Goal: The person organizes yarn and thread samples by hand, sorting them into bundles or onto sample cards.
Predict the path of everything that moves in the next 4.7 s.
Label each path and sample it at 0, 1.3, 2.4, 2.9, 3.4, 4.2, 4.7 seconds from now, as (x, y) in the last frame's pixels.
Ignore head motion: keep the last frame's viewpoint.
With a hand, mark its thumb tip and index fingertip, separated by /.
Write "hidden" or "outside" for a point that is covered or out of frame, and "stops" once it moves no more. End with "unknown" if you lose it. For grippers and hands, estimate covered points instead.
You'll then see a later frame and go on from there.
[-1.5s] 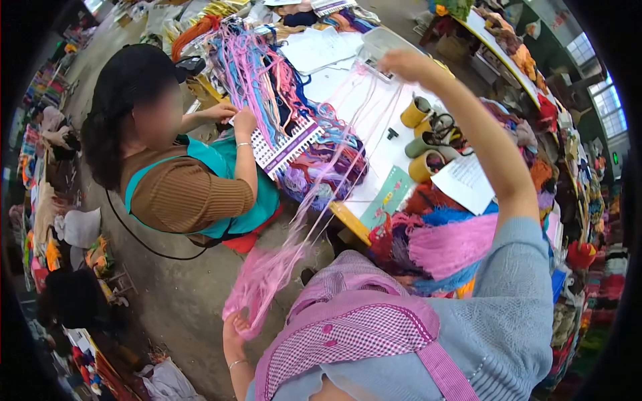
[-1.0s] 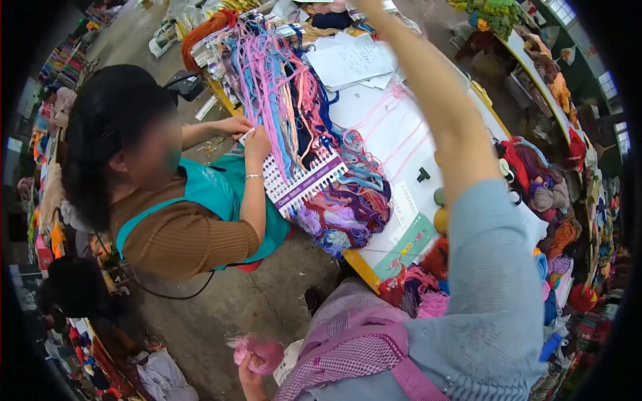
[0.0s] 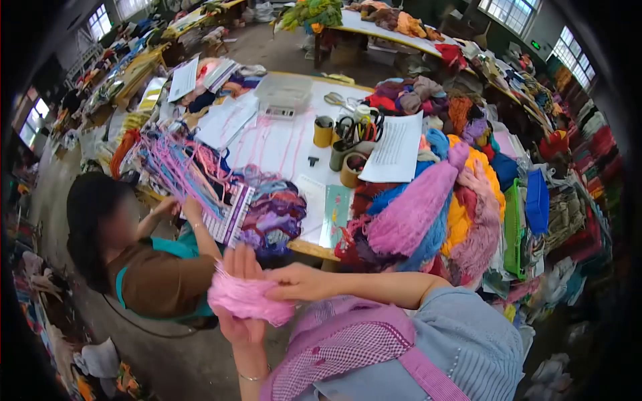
light pink thread skein: (249, 299) (240, 317) (252, 315) (265, 354) (262, 337) (257, 295) (272, 292)
pink thread strand: hidden (278, 269) (285, 267) (297, 165) (282, 159) (258, 149) (257, 144)
left hand: (225, 300)/(233, 253) (255, 303)/(263, 288) (233, 307)/(241, 305) (248, 371)/(251, 375) unknown
right hand: (268, 294)/(266, 292) (283, 299)/(278, 297) (299, 273)/(298, 280) (294, 96)/(296, 101) unknown

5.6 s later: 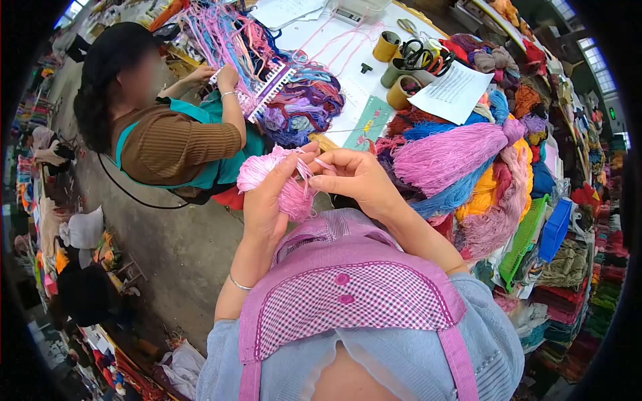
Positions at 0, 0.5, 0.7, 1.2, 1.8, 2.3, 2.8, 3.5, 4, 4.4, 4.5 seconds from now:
light pink thread skein: (277, 180) (273, 175) (270, 172) (254, 172) (244, 166) (260, 214) (248, 254) (263, 193) (273, 161) (286, 179) (286, 180)
pink thread strand: (323, 163) (313, 156) (310, 154) (294, 151) (268, 145) (306, 74) outside (300, 21) hidden hidden hidden
left hand: (289, 157)/(305, 150) (284, 152)/(300, 142) (288, 158)/(298, 143) (281, 166)/(285, 142) (263, 160)/(270, 142) (234, 238)/(238, 244) (243, 255)/(248, 258) (247, 202)/(260, 199) (274, 147)/(295, 134) (307, 167)/(316, 154) (305, 166)/(313, 152)
right hand: (317, 182)/(309, 172) (311, 177)/(307, 170) (310, 173)/(305, 168) (302, 170)/(298, 165) (284, 157)/(278, 158) (335, 22)/(332, 22) outside (275, 98)/(279, 100) (317, 158)/(310, 158) (327, 180)/(318, 176) (328, 177)/(319, 173)

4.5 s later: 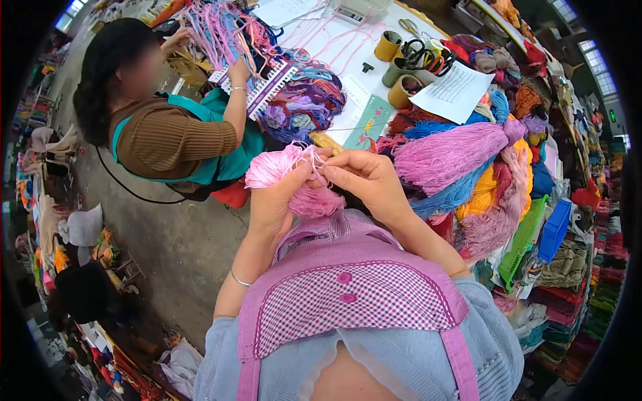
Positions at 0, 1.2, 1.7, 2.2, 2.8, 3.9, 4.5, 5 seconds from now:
light pink thread skein: (289, 175) (265, 189) (220, 249) (238, 271) (264, 216) (260, 222) (262, 180) (283, 145)
pink thread strand: hidden (331, 147) (336, 128) outside (352, 47) (356, 43) stops
left hand: (308, 161)/(317, 148) (228, 180)/(232, 190) (197, 252)/(199, 253) (223, 263)/(224, 270) (244, 233)/(246, 239) (254, 219)/(257, 229) (268, 171)/(286, 174) (276, 142)/(303, 114)
right hand: (331, 173)/(322, 169) (367, 149)/(372, 157) (388, 64)/(391, 73) outside (347, 95)/(348, 93) (367, 185)/(366, 179) (353, 172)/(352, 168) (311, 147)/(309, 151)

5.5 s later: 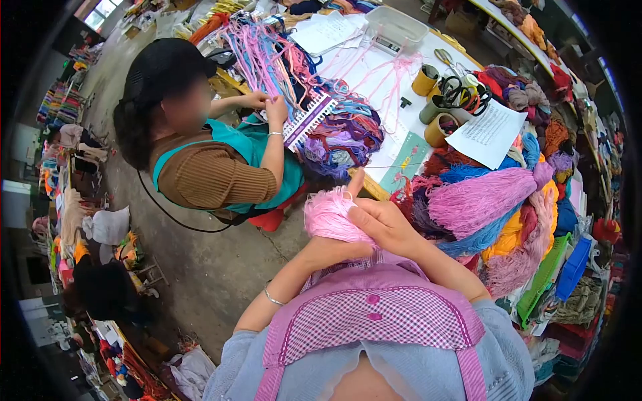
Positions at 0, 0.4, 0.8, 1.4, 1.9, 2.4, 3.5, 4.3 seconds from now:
light pink thread skein: (335, 218) (323, 203) (327, 203) (332, 211) (325, 208) (316, 201) (288, 286) (320, 198)
pink thread strand: hidden hidden hidden hidden (360, 195) (353, 182) hidden (348, 55)
left hand: (376, 250)/(356, 175) (339, 191)/(358, 180) (320, 178)/(357, 175) (325, 189)/(359, 179) (353, 206)/(358, 187) (333, 195)/(338, 190) (294, 285)/(296, 285) (313, 201)/(330, 194)
right hand: (351, 214)/(346, 217) (362, 203)/(354, 204) (366, 197)/(356, 200) (360, 197)/(350, 201) (361, 204)/(357, 204) (366, 185)/(362, 192) outside (381, 121)/(380, 126)

